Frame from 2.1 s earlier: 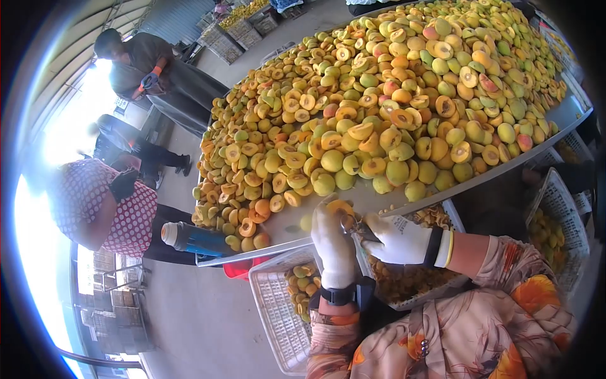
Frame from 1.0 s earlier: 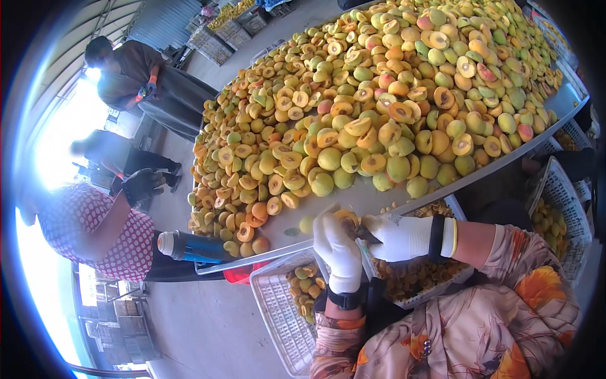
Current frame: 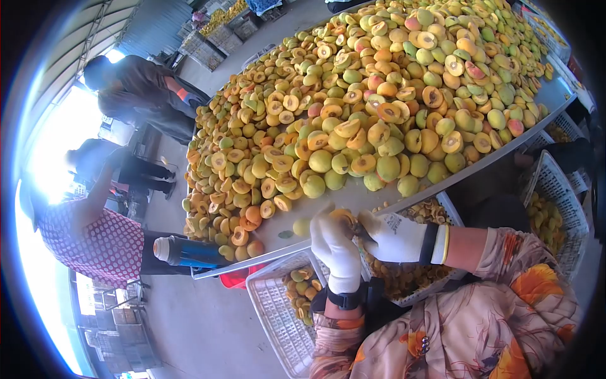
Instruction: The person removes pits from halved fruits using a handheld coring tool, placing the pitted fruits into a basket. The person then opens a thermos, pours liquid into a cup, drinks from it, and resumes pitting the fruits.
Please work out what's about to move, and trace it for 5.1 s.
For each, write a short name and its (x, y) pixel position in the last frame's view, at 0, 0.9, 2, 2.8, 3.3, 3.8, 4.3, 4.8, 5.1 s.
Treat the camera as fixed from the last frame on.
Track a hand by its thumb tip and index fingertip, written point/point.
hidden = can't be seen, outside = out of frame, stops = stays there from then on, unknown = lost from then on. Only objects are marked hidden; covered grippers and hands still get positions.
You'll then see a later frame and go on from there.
metal coring tool with dark handle: (361, 231) (371, 232) (431, 269) (388, 250) (369, 241) (377, 251) (376, 251) (372, 256) (371, 256)
orange-yellow peach half: (342, 220) (353, 218) (342, 273) hidden hidden hidden hidden hidden hidden
yellow-green peach half: (302, 227) (302, 227) hidden hidden (339, 237) (358, 251) (358, 249) (356, 243) (357, 243)
left hand: (322, 216)/(331, 207) (342, 206)/(352, 203) (323, 266)/(336, 245) (312, 223)/(293, 214) (324, 236)/(327, 214) (343, 239)/(348, 224) (328, 230)/(355, 224) (332, 231)/(343, 224) (328, 229)/(353, 225)
right hand: (364, 235)/(365, 232) (381, 254)/(378, 251) (460, 303)/(453, 292) (415, 242)/(413, 233) (375, 256)/(371, 237) (379, 264)/(379, 248) (393, 274)/(386, 260) (375, 277)/(369, 266) (378, 277)/(371, 268)

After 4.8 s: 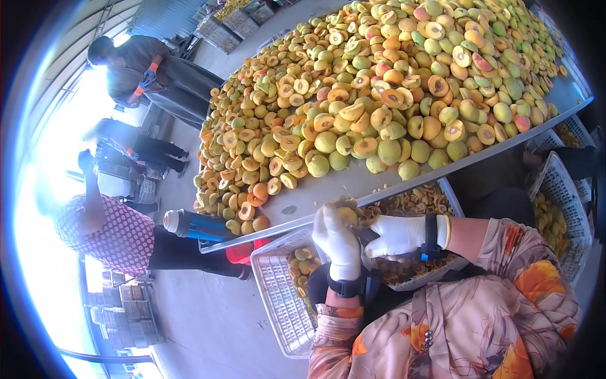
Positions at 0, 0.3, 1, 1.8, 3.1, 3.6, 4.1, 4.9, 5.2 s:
metal coring tool with dark handle: (365, 233) (364, 233) (409, 240) (391, 234) (375, 187) (369, 222) (362, 215) (370, 222) (380, 236)
yellow peach half: (289, 180) (289, 180) (289, 180) hidden (359, 197) (337, 197) (343, 197) (357, 201) (362, 223)
left hand: (326, 205)/(339, 200) (322, 203)/(348, 201) (281, 262)/(290, 259) (297, 186)/(288, 181) (349, 195)/(354, 183) (314, 190)/(333, 179) (325, 194)/(332, 183) (339, 192)/(358, 183) (334, 209)/(364, 197)
right hand: (366, 254)/(362, 243) (369, 254)/(364, 246) (420, 246)/(421, 240) (403, 242)/(404, 236) (370, 205)/(366, 192) (371, 237)/(369, 221) (354, 225)/(355, 214) (377, 247)/(382, 246) (400, 264)/(405, 262)

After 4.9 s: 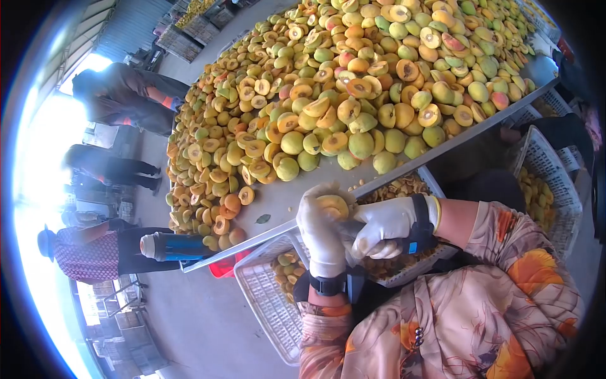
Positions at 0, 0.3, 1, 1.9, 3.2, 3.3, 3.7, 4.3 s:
metal coring tool with dark handle: (348, 228) (361, 244) hidden (350, 210) (336, 222) (336, 217) (344, 215) (347, 223)
yellow peach half: (331, 208) (338, 228) hidden hidden hidden hidden hidden hidden
green peach half: (287, 169) (287, 169) (287, 169) (320, 200) (311, 201) (312, 199) (328, 201) (337, 204)
left hand: (310, 200)/(330, 186) (306, 221)/(338, 201) (296, 192)/(281, 165) (313, 193)/(316, 174) (297, 199)/(301, 188) (297, 196)/(302, 184) (309, 194)/(317, 188) (309, 190)/(329, 185)
right hand: (360, 255)/(365, 253) (388, 271)/(393, 268) (403, 237)/(401, 232) (355, 221)/(352, 212) (331, 242)/(318, 224) (335, 231)/(325, 223) (347, 225)/(344, 218) (349, 248)/(354, 248)

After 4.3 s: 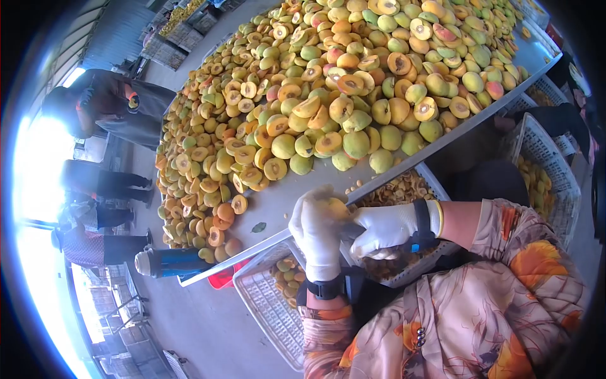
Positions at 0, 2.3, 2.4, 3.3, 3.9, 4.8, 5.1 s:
metal coring tool with dark handle: (348, 230) hidden hidden (358, 205) (357, 214) (409, 238) (440, 298)
pale yellow-green peach half: hidden hidden hidden (336, 186) (340, 193) (384, 220) (420, 283)

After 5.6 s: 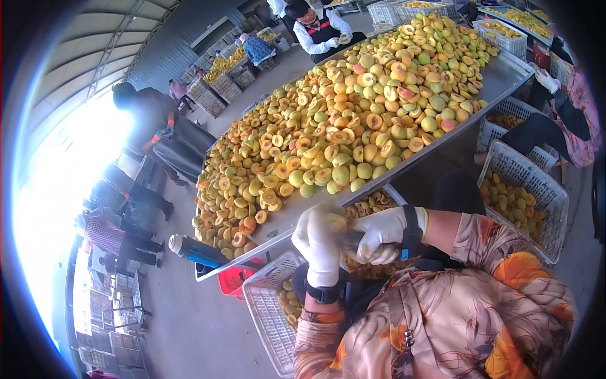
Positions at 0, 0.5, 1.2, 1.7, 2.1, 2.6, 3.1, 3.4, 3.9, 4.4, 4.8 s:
metal coring tool with dark handle: (350, 239) (340, 234) (372, 235) (366, 223) (396, 225) (341, 239) (344, 242) (346, 238) stops
pale yellow-green peach half: (332, 223) (311, 227) hidden hidden hidden hidden hidden hidden hidden hidden hidden
large orange-yellow peach half: hidden hidden hidden (289, 195) (310, 222) (322, 226) (326, 224) (329, 218) (334, 210) (332, 214) (330, 213)
left hand: (315, 209)/(329, 204) (306, 215)/(315, 211) (301, 183)/(294, 167) (280, 200)/(283, 188) (299, 214)/(306, 207) (302, 224)/(311, 216) (305, 224)/(312, 215) (308, 213)/(320, 205) (314, 207)/(322, 199) (309, 209)/(319, 202) (307, 206)/(318, 201)
right hand: (364, 259)/(361, 260) (359, 256)/(362, 257) (382, 234)/(381, 233) (373, 226)/(375, 221) (400, 232)/(399, 222) (341, 248)/(344, 243) (343, 250)/(341, 242) (342, 249)/(331, 241) (351, 245)/(344, 241) (350, 246)/(342, 244) (345, 245)/(337, 242)

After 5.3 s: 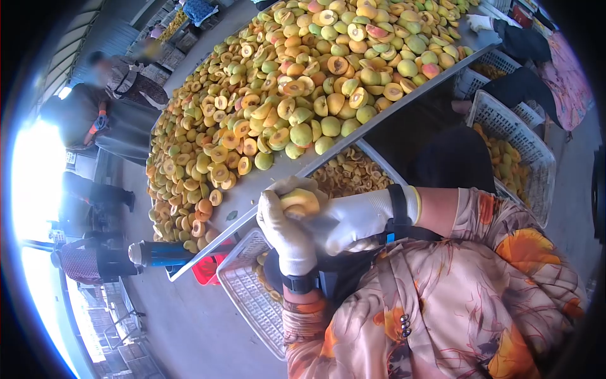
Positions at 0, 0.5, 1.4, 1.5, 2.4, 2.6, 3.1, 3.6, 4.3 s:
metal coring tool with dark handle: (320, 224) (321, 223) (349, 206) (350, 207) (306, 209) (307, 230) (318, 256) (318, 244) (338, 224)
yellow peach half: hidden hidden hidden hidden (263, 204) (274, 223) (284, 245) (293, 233) (250, 258)
left hand: (264, 196)/(289, 183) (272, 197)/(295, 188) (228, 223)/(216, 218) (229, 185)/(222, 184) (247, 198)/(256, 184) (247, 223)/(263, 197) (247, 246)/(264, 223) (251, 232)/(273, 213) (230, 249)/(243, 243)
right hand: (329, 247)/(334, 245) (335, 252)/(346, 245) (358, 211)/(356, 203) (356, 213)/(356, 206) (314, 222)/(312, 212) (309, 244)/(295, 221) (318, 275)/(302, 266) (323, 262)/(308, 254) (352, 236)/(349, 225)

